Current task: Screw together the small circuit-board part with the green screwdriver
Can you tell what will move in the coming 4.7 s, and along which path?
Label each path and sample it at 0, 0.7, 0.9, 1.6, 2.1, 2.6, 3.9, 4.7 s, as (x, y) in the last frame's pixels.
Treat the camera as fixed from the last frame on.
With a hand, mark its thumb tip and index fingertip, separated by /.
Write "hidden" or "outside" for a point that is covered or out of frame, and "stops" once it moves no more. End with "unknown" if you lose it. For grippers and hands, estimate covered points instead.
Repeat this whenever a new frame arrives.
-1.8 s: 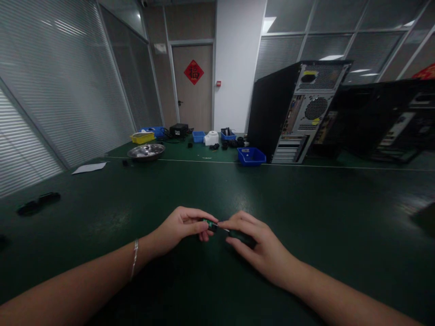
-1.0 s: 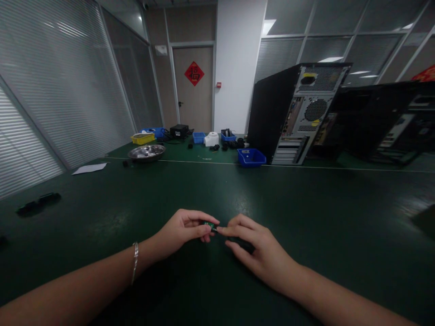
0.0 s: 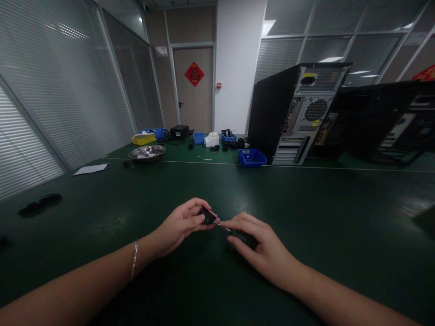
green-handled screwdriver: (238, 235) (238, 235) (238, 236) (239, 236) (239, 236) (239, 234) (239, 230) (235, 243)
small black plastic housing: (209, 216) (211, 223) (212, 224) (213, 225) (214, 226) (213, 223) (213, 260) (213, 227)
small green circuit board: (211, 223) (211, 224) (210, 223) (212, 223) (213, 224) (213, 223) (224, 253) (225, 249)
left hand: (207, 217)/(211, 208) (213, 226)/(220, 221) (213, 227)/(222, 221) (210, 218)/(217, 218) (212, 221)/(218, 219) (212, 227)/(218, 218) (221, 254)/(226, 236) (216, 247)/(219, 219)
right hand: (233, 239)/(219, 224) (232, 240)/(219, 225) (232, 239)/(219, 224) (234, 239)/(220, 224) (233, 239)/(220, 225) (233, 237)/(220, 222) (236, 232)/(225, 220) (230, 261)/(226, 251)

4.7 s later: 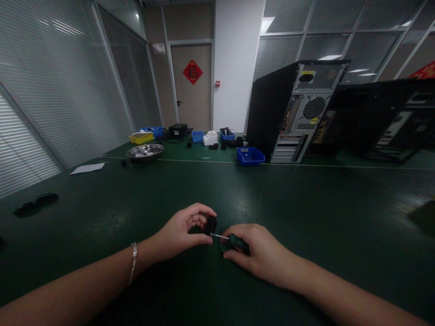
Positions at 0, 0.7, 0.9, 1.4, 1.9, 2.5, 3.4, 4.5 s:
green-handled screwdriver: (232, 240) (237, 234) (237, 234) (235, 240) (238, 233) (236, 238) (235, 227) (236, 233)
small black plastic housing: (211, 225) (217, 240) (217, 240) (216, 237) (188, 200) (168, 184) (204, 210) (208, 220)
small green circuit board: (222, 246) (222, 240) (222, 239) hidden hidden hidden (202, 211) (207, 219)
left hand: (213, 244)/(217, 217) (224, 263)/(223, 233) (225, 265)/(222, 233) (224, 247)/(223, 234) (188, 193)/(194, 191) (168, 182)/(174, 183) (204, 211)/(214, 209) (209, 224)/(217, 219)
right hand: (227, 257)/(223, 248) (223, 250)/(223, 238) (223, 249)/(222, 237) (223, 252)/(218, 241) (228, 243)/(218, 226) (228, 246)/(219, 239) (230, 233)/(220, 215) (229, 236)/(216, 217)

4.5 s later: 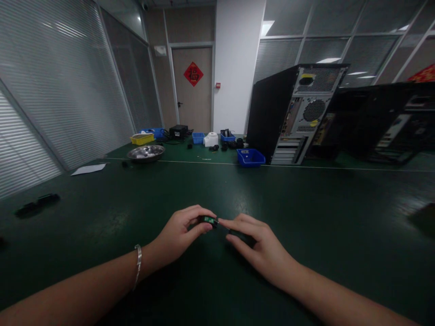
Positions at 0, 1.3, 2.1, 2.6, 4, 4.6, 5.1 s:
left hand: (211, 225)/(218, 221) (214, 232)/(214, 221) (211, 220)/(217, 204) (211, 220)/(218, 217) stops
right hand: (231, 238)/(218, 219) (233, 235)/(222, 216) (229, 244)/(216, 229) (233, 237)/(219, 221) stops

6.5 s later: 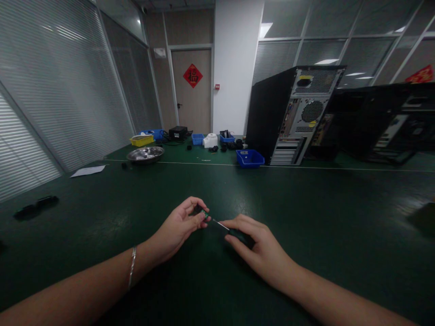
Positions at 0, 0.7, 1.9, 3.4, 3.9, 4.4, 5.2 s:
green-handled screwdriver: (235, 233) (236, 232) (238, 236) (236, 230) (234, 244) (232, 253) (238, 257)
small black plastic housing: (205, 216) (210, 221) (212, 226) (214, 254) (209, 227) (210, 225) (216, 246)
small green circuit board: (205, 216) (208, 220) (209, 222) (224, 260) (224, 260) (222, 259) (221, 247)
left hand: (206, 215)/(207, 208) (214, 228)/(219, 217) (212, 228)/(216, 219) (220, 270)/(230, 246) (214, 243)/(215, 224) (214, 240)/(215, 217) (224, 270)/(222, 243)
right hand: (230, 238)/(218, 226) (231, 237)/(219, 222) (229, 238)/(218, 222) (231, 233)/(220, 223) (228, 270)/(228, 249) (232, 267)/(227, 255) (233, 264)/(233, 257)

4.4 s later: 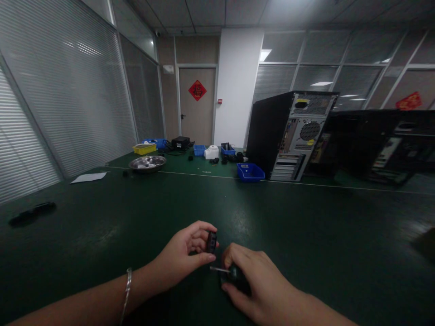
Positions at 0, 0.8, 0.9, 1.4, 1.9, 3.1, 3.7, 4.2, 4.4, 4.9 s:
green-handled screwdriver: (234, 273) (240, 279) (240, 280) (239, 278) (242, 266) (236, 253) (238, 254) stops
small black plastic housing: (211, 242) (218, 266) (218, 265) (220, 265) (171, 198) (210, 241) (209, 239) (210, 241) stops
small green circuit board: (223, 280) (223, 267) (223, 266) hidden hidden (210, 241) stops
left hand: (215, 259)/(216, 233) (225, 293)/(223, 263) (225, 294)/(223, 265) (225, 271)/(228, 253) (172, 196)/(177, 197) (215, 251)/(223, 239) (213, 244)/(219, 238) (215, 246)/(220, 242) (215, 247)/(222, 243) (216, 246)/(223, 245)
right hand: (234, 290)/(228, 276) (235, 286)/(235, 279) (235, 285)/(237, 280) (228, 284)/(231, 284) (233, 270)/(235, 269) (230, 263)/(219, 246) (232, 258)/(219, 241) stops

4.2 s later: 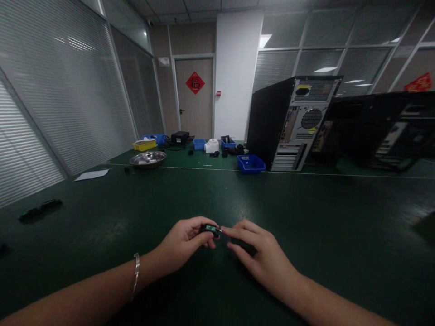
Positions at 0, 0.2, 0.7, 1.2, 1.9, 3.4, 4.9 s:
left hand: (215, 235)/(221, 231) (215, 235)/(222, 231) (216, 234)/(223, 233) (211, 231)/(216, 223) (209, 224)/(216, 212) (213, 230)/(222, 229) (214, 237)/(215, 227)

